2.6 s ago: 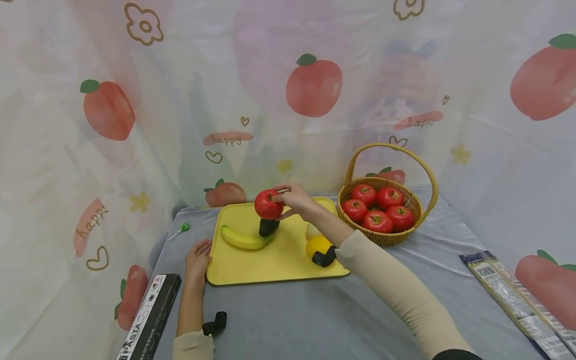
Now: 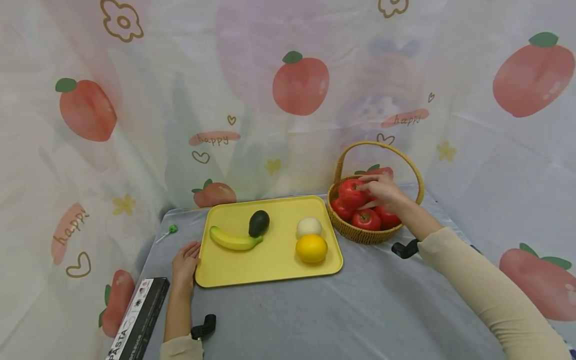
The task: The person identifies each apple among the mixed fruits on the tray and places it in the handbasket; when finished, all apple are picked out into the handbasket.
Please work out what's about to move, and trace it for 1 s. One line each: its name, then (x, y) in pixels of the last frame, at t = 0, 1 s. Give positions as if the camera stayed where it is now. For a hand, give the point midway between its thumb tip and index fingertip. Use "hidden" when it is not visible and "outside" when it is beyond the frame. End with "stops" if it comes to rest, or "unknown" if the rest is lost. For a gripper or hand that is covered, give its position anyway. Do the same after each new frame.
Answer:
red apple: (353, 193) (366, 195)
right hand: (367, 184) (382, 186)

